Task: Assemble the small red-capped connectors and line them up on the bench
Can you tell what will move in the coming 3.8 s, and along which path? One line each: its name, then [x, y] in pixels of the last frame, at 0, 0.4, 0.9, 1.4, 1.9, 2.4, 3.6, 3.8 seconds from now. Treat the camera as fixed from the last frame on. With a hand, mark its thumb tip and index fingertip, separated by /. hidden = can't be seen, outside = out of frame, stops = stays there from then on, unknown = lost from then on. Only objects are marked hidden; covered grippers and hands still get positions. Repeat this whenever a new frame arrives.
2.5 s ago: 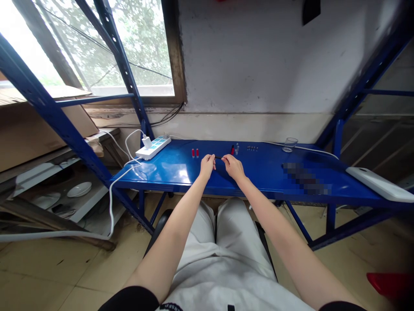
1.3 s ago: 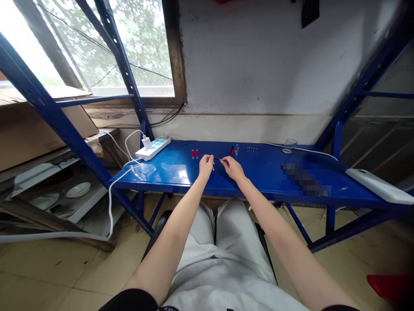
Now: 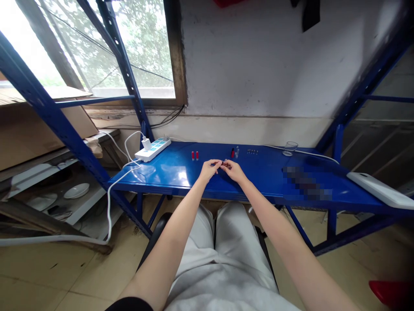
small black connector: [223, 162] [234, 156] stops
left hand: [222, 162]/[222, 162] [214, 160]/[216, 160] [214, 161]/[217, 162] [215, 162]/[218, 163] [215, 162]/[218, 163] [215, 161]/[218, 163] [198, 151]/[199, 151] [197, 152]/[200, 154]
right hand: [221, 166]/[222, 168] [233, 156]/[234, 160] [234, 157]/[235, 158] [233, 157]/[234, 158] [236, 158]/[238, 159] [236, 160]/[238, 161] [236, 158]/[233, 159] [235, 158]/[233, 159]

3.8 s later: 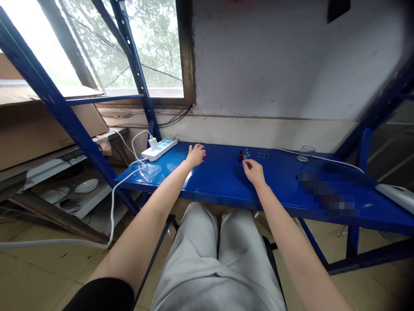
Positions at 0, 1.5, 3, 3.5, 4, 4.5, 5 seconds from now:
small red-capped connector: [204, 158] [229, 163] [231, 170] [246, 163] [245, 163] [243, 161] [242, 161]
left hand: [204, 154]/[206, 156] [225, 161]/[226, 162] [230, 167]/[229, 167] [226, 165]/[227, 165] stops
right hand: [244, 162]/[241, 163] [235, 165]/[234, 163] [231, 170]/[229, 171] [243, 165]/[243, 167] stops

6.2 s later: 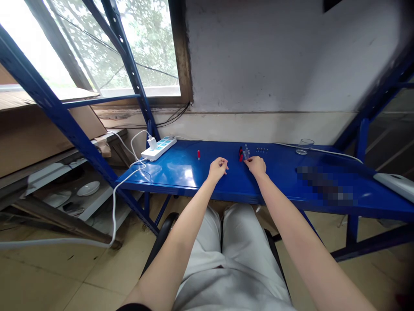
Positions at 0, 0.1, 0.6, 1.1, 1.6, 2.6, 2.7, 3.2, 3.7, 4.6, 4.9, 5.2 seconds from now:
small red-capped connector: [199, 155] [199, 155] [199, 155] hidden hidden [221, 155] [223, 156] [227, 161] [226, 160] [227, 164] stops
left hand: [227, 163]/[228, 163] [227, 163]/[228, 163] [227, 162]/[228, 163] [203, 141]/[204, 142] [202, 152]/[200, 149] [218, 156]/[218, 156] [219, 156]/[218, 157] [225, 161]/[224, 160] [222, 158]/[222, 160] [226, 161]/[225, 162] [225, 161]/[224, 160] [227, 163]/[227, 162]
right hand: [245, 161]/[247, 163] [245, 161]/[247, 162] [250, 161]/[249, 164] [248, 158]/[246, 162] [246, 159]/[245, 163] [244, 158]/[243, 159] [243, 158]/[241, 158] [234, 161]/[233, 164] [232, 163]/[232, 161] [231, 165]/[229, 163] stops

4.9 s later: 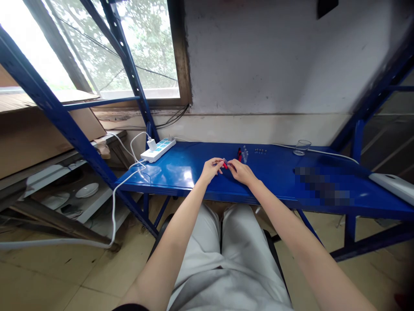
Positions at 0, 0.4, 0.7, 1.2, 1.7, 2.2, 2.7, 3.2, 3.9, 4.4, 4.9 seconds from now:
small red-capped connector: [225, 165] [227, 166] [228, 166] [244, 163] [242, 162] [241, 162] [240, 162] [240, 162] [241, 161] [236, 162] [236, 161]
left hand: [224, 162]/[224, 161] [226, 164]/[226, 163] [227, 164]/[226, 164] [221, 162]/[220, 163] [222, 163]/[221, 164] [222, 163]/[222, 165] [222, 163]/[222, 165] [232, 170]/[235, 162] [240, 164]/[244, 158] [236, 162]/[236, 160] [233, 161]/[233, 159]
right hand: [229, 166]/[227, 165] [228, 168]/[227, 167] [229, 169]/[228, 170] [241, 165]/[243, 167] [240, 164]/[242, 166] [240, 164]/[244, 166] [243, 164]/[247, 167] [245, 165]/[248, 166] [246, 165]/[248, 165] [246, 164]/[247, 166] [240, 166]/[240, 168]

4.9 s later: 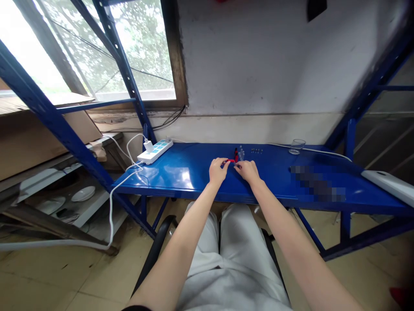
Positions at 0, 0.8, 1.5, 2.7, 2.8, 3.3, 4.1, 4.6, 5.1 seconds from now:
small red-capped connector: [232, 162] [235, 163] [237, 164] [235, 164] [235, 164] [235, 165] [232, 163] [200, 159] [196, 159]
left hand: [229, 162]/[229, 160] [233, 166]/[235, 155] [233, 169]/[239, 156] [232, 166]/[233, 165] [233, 166]/[233, 165] [232, 165]/[232, 163] [228, 161]/[229, 160] [199, 156]/[201, 156] [195, 157]/[196, 156]

